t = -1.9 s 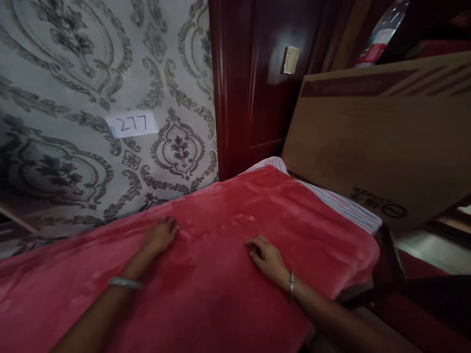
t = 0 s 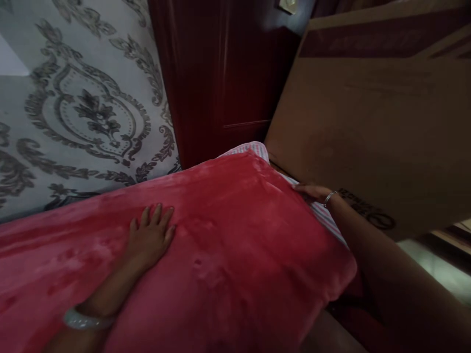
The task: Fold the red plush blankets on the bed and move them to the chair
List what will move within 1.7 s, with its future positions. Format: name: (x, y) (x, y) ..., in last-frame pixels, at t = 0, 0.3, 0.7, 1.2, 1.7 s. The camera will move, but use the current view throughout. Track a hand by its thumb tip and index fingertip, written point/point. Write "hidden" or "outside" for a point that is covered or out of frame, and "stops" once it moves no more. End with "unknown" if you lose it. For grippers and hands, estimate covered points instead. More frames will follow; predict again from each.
red plush blanket: (177, 270) (172, 263) (171, 262) (176, 259) (163, 267)
right hand: (286, 187)/(290, 193) (304, 189)/(303, 193) (310, 196)/(314, 204) (337, 230)/(337, 231) (346, 224)/(342, 215)

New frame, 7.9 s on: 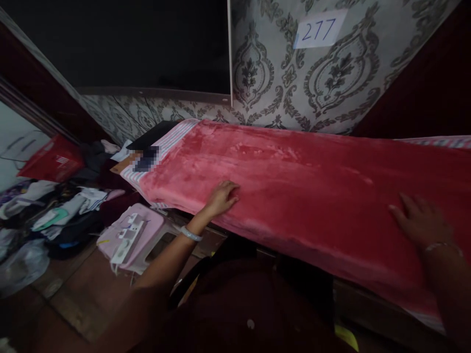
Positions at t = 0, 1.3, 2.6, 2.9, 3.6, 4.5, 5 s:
red plush blanket: (309, 196) (309, 196) (309, 196) (309, 196) (309, 196) (289, 174) (272, 176)
left hand: (239, 198)/(241, 189) (243, 166)/(242, 153) unknown

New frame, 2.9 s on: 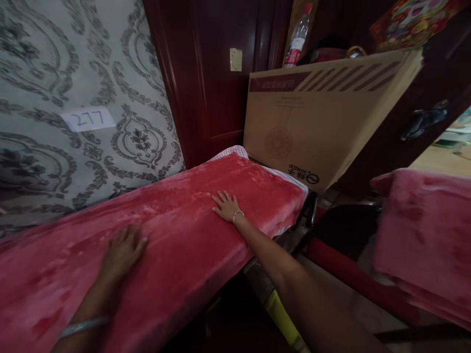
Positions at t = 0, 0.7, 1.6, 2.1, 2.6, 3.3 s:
red plush blanket: (151, 250) (151, 250) (175, 225) (172, 237) stops
left hand: (140, 238)/(138, 229) (160, 234)/(156, 223) (159, 237)/(155, 225) (158, 240)/(153, 229) (159, 238)/(153, 229) (159, 235)/(155, 224)
right hand: (212, 209)/(212, 197) (270, 180)/(271, 176) (279, 177)/(281, 179) (257, 171)/(257, 165) unknown

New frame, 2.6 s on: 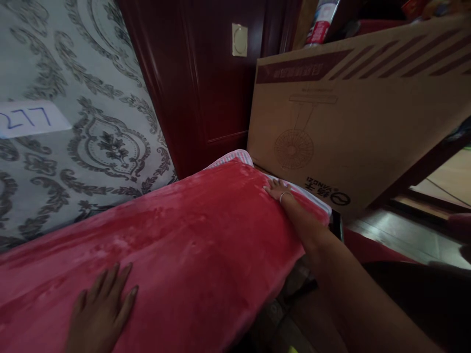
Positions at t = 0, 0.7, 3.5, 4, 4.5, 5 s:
left hand: (129, 292)/(126, 270) (130, 287)/(128, 265) outside outside outside outside

